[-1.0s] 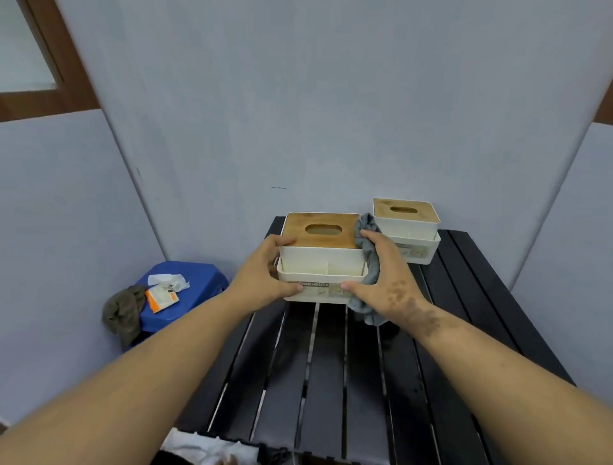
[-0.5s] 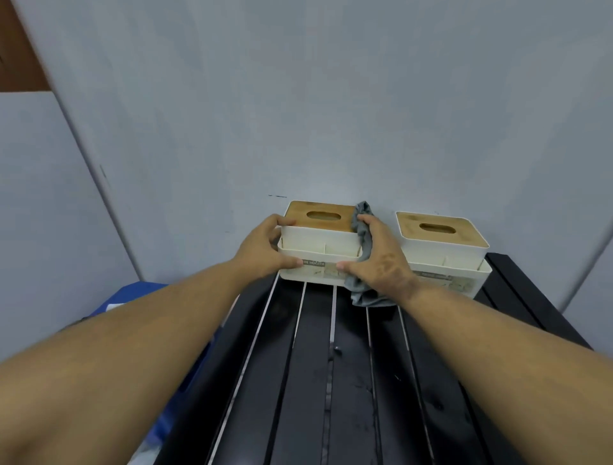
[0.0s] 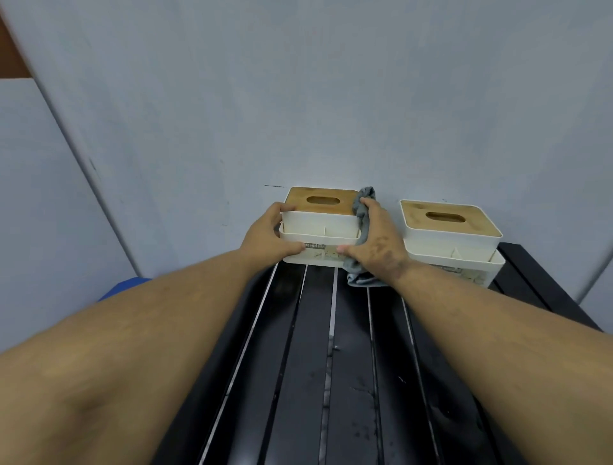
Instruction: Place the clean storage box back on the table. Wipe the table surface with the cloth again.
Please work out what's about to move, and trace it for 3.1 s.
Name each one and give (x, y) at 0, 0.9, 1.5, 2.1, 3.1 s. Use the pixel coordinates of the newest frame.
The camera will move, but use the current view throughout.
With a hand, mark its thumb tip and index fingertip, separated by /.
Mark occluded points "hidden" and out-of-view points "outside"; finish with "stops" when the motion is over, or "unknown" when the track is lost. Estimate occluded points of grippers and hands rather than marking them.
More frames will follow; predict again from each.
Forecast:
white storage box with wooden lid: (321, 227) (328, 241) stops
gray cleaning cloth: (363, 238) outside outside (461, 355) outside
left hand: (302, 248)/(296, 212) outside/(289, 449) outside/(289, 449) outside/(289, 446) outside/(287, 464)
right hand: (334, 255)/(357, 205) outside/(607, 461) outside (453, 360)/(444, 326) outside

